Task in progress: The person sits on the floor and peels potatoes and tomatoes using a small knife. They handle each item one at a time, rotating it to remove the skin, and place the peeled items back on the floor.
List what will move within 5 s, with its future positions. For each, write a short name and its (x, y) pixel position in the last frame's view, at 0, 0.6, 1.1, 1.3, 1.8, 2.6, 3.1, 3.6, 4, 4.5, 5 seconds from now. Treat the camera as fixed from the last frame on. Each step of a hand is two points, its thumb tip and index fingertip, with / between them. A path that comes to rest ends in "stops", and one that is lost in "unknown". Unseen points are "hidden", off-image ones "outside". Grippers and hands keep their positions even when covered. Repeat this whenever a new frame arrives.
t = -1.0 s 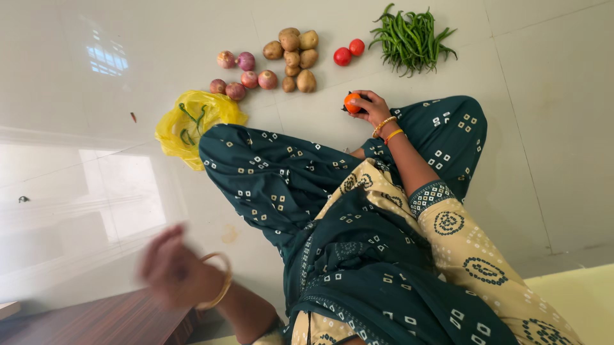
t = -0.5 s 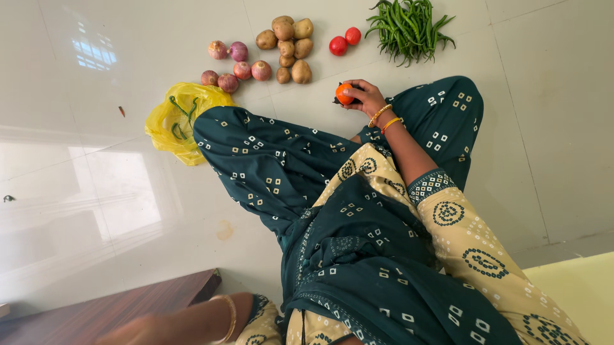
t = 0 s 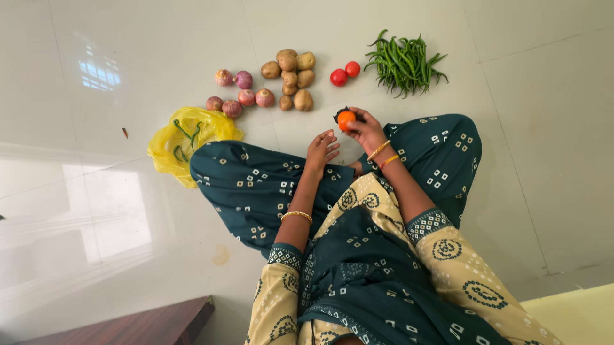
orange-red tomato: (346, 121) (329, 134) (335, 136) (329, 138) (332, 137) (328, 138) (326, 139) (328, 135) stops
small black cloth: (344, 113) (336, 131) (341, 129) (333, 133) (338, 131) (333, 134) (327, 134) (334, 129) (337, 129) stops
right hand: (351, 123)/(350, 110) (339, 139)/(330, 126) (348, 134)/(337, 124) (342, 140)/(330, 131) (345, 136)/(334, 126) (341, 138)/(329, 130) (340, 139)/(326, 132) (342, 134)/(331, 124) stops

